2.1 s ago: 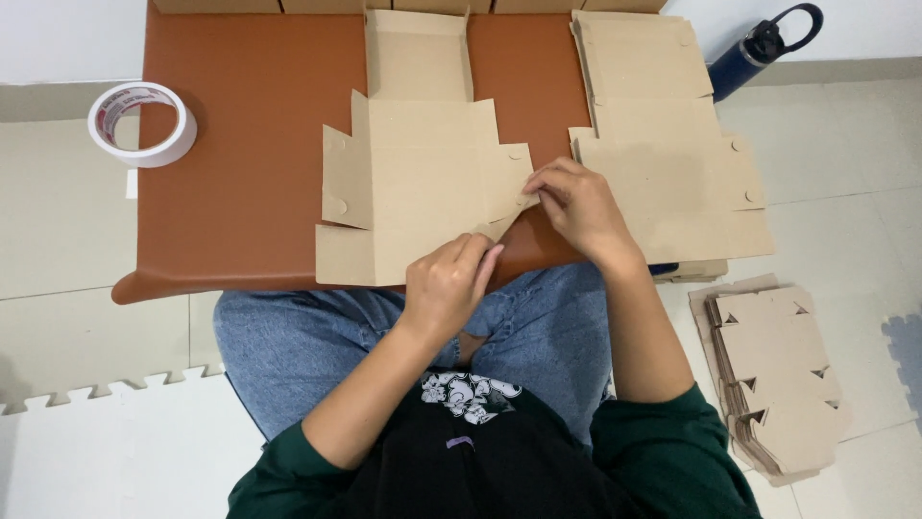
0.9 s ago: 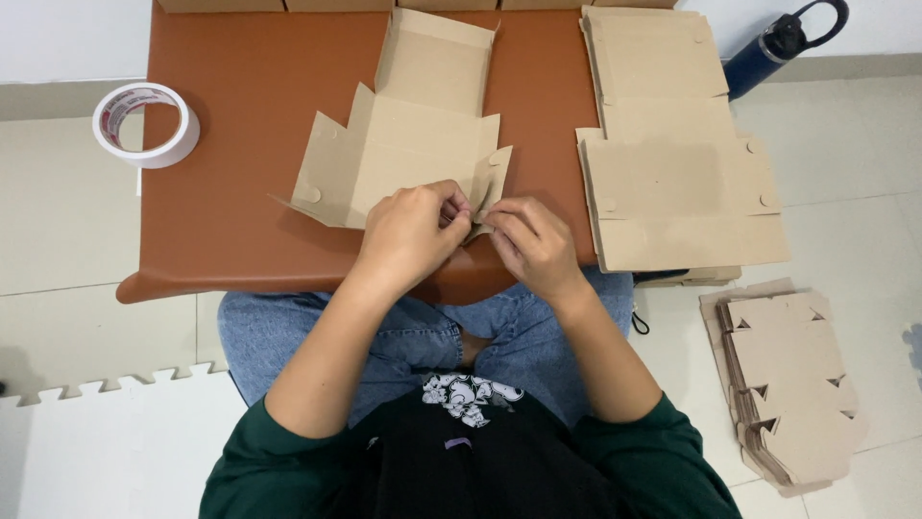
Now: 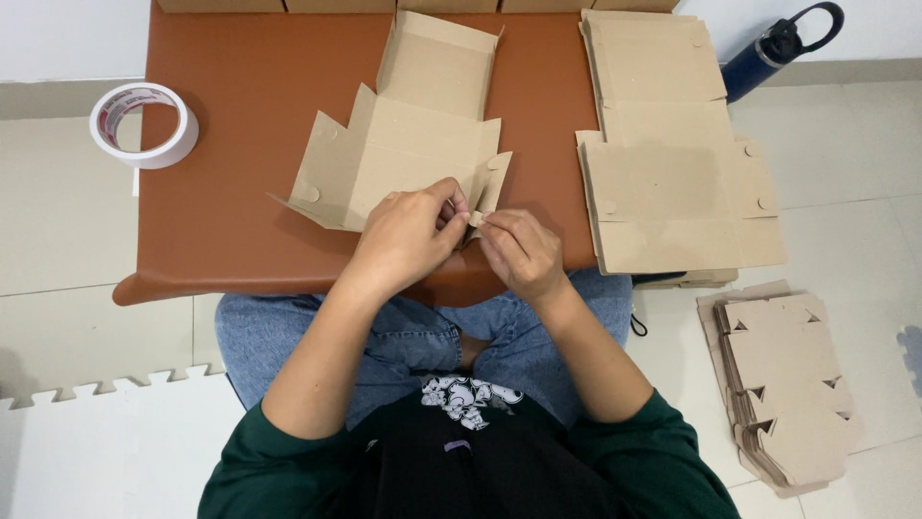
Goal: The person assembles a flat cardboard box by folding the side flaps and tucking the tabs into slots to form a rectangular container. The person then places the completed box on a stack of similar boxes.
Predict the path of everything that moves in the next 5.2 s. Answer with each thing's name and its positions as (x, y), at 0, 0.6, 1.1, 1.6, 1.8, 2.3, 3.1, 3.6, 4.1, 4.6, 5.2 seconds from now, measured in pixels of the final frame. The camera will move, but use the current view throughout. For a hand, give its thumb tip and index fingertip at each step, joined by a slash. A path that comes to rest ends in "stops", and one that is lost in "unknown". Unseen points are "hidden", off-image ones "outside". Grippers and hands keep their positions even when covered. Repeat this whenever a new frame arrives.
brown cardboard box: (415, 141) (419, 140) (422, 137) (439, 138) (437, 152) (408, 163) (427, 157) (417, 156) stops
left hand: (461, 220)/(461, 219) (462, 228)/(469, 220) (470, 220)/(478, 215) (321, 208)/(343, 176) (340, 228)/(359, 219) (466, 257)/(451, 253) (474, 258)/(471, 262) (496, 258)/(492, 264) (496, 260)/(493, 265) (491, 252)/(489, 261) (493, 259)/(488, 240)
right hand: (480, 224)/(483, 230) (498, 218)/(484, 217) (498, 216)/(491, 221) (521, 196)/(525, 202) (528, 214)/(533, 224) (543, 193)/(522, 184) (503, 229)/(521, 226) (508, 234)/(515, 234) (502, 231)/(510, 238) (502, 230)/(507, 237) (510, 240)/(504, 243)

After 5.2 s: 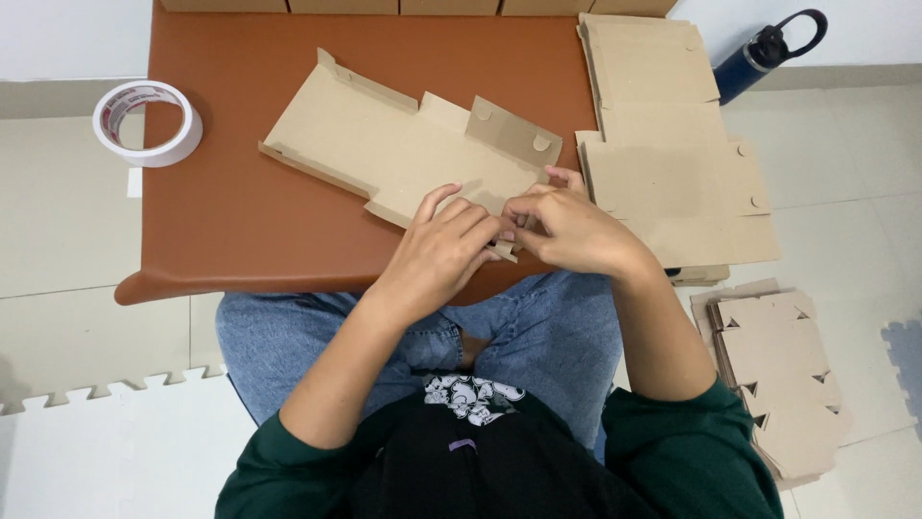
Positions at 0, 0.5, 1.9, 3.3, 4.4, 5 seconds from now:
brown cardboard box: (422, 153) (417, 157) (426, 169) (454, 154) (465, 145) (464, 147)
left hand: (500, 257)/(495, 239) (504, 243)/(502, 239) (414, 236)/(412, 222) (473, 203)/(472, 205) (465, 225)/(487, 178) (473, 229)/(477, 188)
right hand: (515, 238)/(509, 242) (513, 232)/(508, 230) (490, 227)/(489, 226) (485, 223)/(484, 234) (491, 219)/(486, 214) (485, 186)/(490, 190)

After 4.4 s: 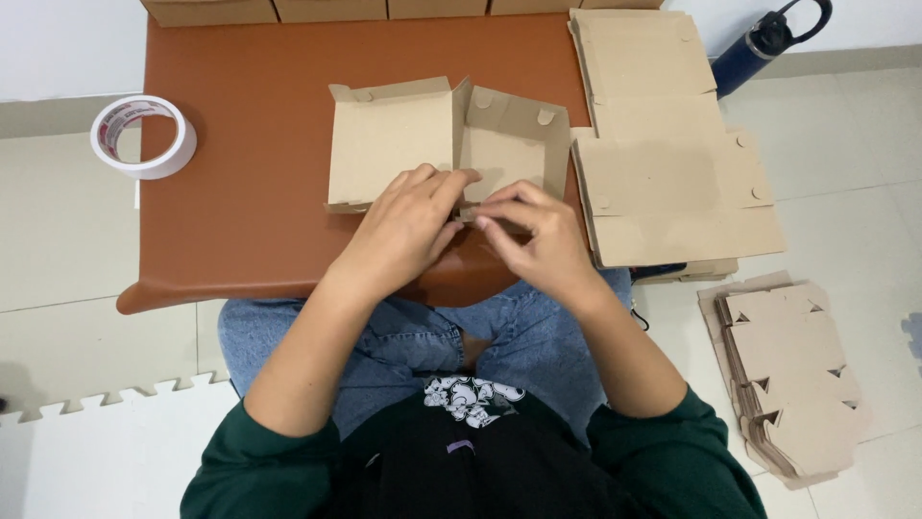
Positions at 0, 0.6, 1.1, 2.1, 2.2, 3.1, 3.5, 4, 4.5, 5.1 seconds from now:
brown cardboard box: (449, 148) (451, 150) (459, 162) (420, 148) (423, 155) (424, 160) (430, 157) (421, 160) (414, 162) (413, 166)
left hand: (452, 228)/(472, 180) (462, 232)/(463, 191) (442, 205)/(446, 208) (439, 250)/(427, 210) (421, 235)/(428, 231) (389, 235)/(394, 249) (417, 230)/(416, 241) (420, 233)/(413, 248) (425, 235)/(429, 241) (424, 235)/(426, 246)
right hand: (479, 221)/(473, 217) (475, 188)/(480, 192) (477, 192)/(465, 196) (474, 211)/(467, 215) (470, 211)/(469, 218) (476, 208)/(475, 204) (455, 211)/(456, 208) (459, 215)/(463, 210) (443, 211)/(447, 213) (440, 212)/(446, 214)

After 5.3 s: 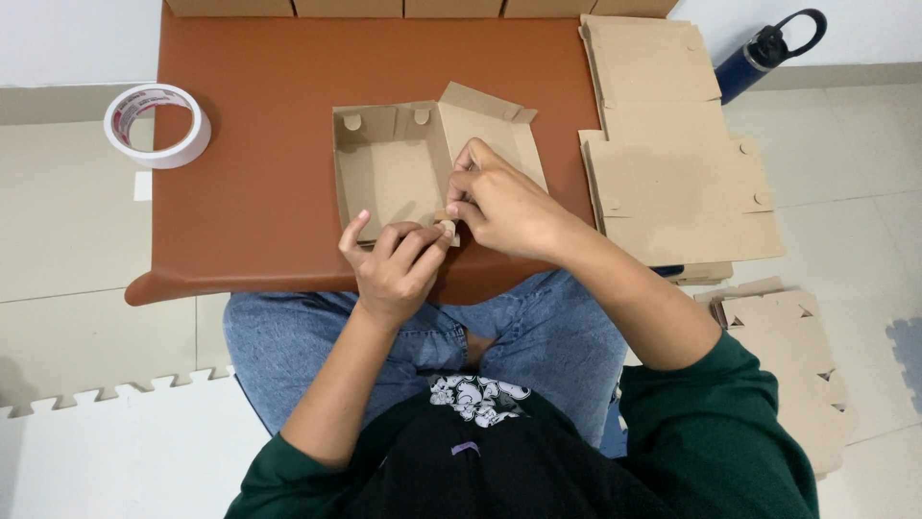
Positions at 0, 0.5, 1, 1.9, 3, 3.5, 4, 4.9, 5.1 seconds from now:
brown cardboard box: (432, 163) (431, 161) (430, 152) (416, 153) (426, 155) (425, 155) (429, 158) (433, 166) (438, 162)
left hand: (441, 231)/(443, 245) (446, 233)/(442, 238) (443, 231)/(440, 214) (429, 217)/(428, 183) (513, 228)/(505, 238) (509, 225)/(501, 240) (513, 233)/(510, 239) (480, 255)/(473, 259) (435, 246)/(429, 248)
right hand: (456, 208)/(460, 213) (457, 205)/(461, 215) (450, 202)/(454, 211) (524, 232)/(523, 221) (525, 214)/(525, 213) (523, 212)/(527, 217) (524, 220)/(526, 229) (564, 148)/(523, 164) (559, 175)/(533, 185)

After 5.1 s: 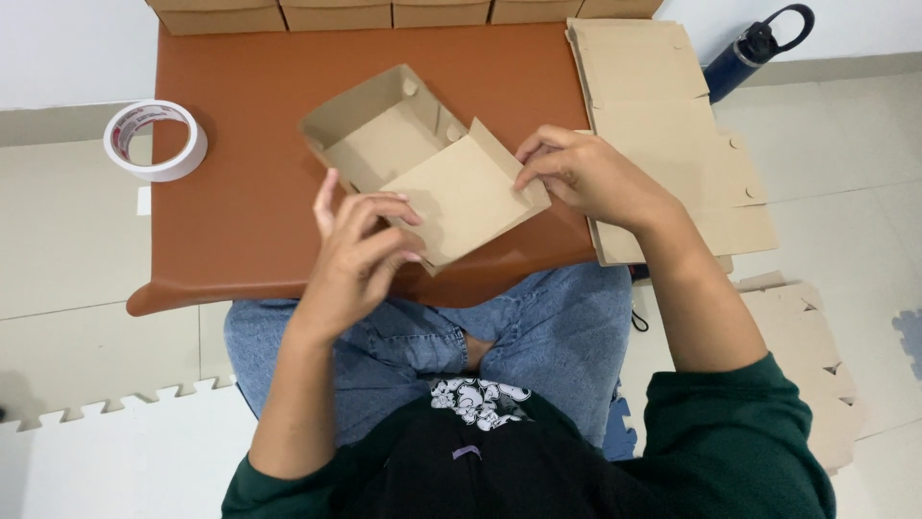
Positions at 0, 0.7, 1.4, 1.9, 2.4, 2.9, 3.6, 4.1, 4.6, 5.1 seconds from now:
brown cardboard box: (425, 169) (442, 156) (440, 166) (437, 163) (440, 159) (429, 151) (435, 148) (430, 176) (489, 180) (479, 131)
left hand: (423, 250)/(418, 252) (430, 256)/(425, 255) (405, 248)/(401, 255) (409, 246)/(403, 254) (433, 258)/(420, 248) (428, 256)/(421, 253) (414, 249)/(410, 247) (459, 281)/(445, 277) (440, 242)/(449, 241) (564, 195)/(563, 167)
right hand: (545, 177)/(519, 188) (446, 249)/(439, 236) (421, 263)/(429, 269) (424, 255)/(439, 271) (432, 250)/(440, 267) (425, 240)/(426, 252) (425, 230)/(416, 231) (454, 279)/(441, 262) (556, 190)/(581, 139) (568, 140)/(592, 93)

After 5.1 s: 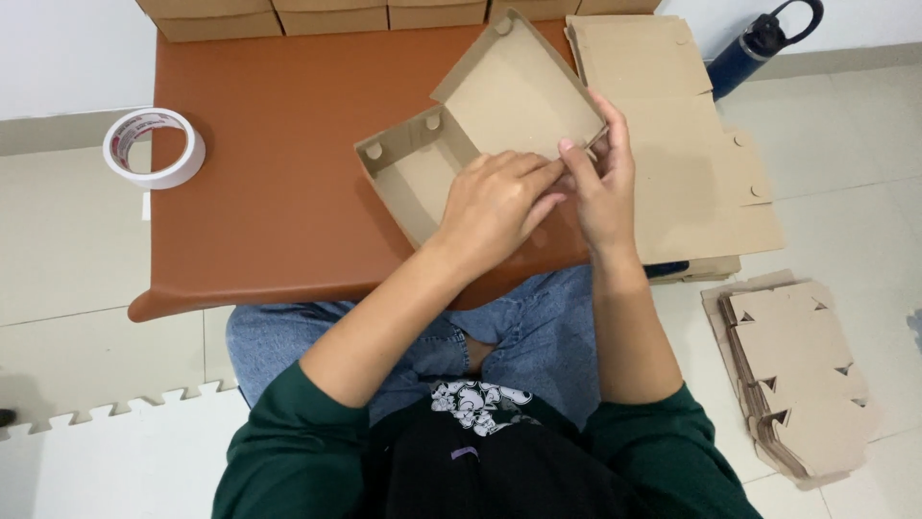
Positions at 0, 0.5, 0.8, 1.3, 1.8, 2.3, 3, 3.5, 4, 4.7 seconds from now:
brown cardboard box: (475, 133) (436, 142) (432, 166) (431, 174) (433, 172) (433, 171) (420, 161) outside outside outside
left hand: (562, 197)/(561, 169) (358, 116)/(357, 107) (349, 145)/(362, 115) (366, 238)/(376, 178) (381, 222)/(381, 187) (406, 226)/(381, 192) (376, 211)/(361, 185) outside outside outside
right hand: (566, 141)/(590, 93) (518, 91)/(499, 33) (529, 142)/(477, 99) (502, 231)/(487, 186) (504, 210)/(491, 184) (494, 215)/(495, 188) (483, 204)/(480, 191) outside outside outside

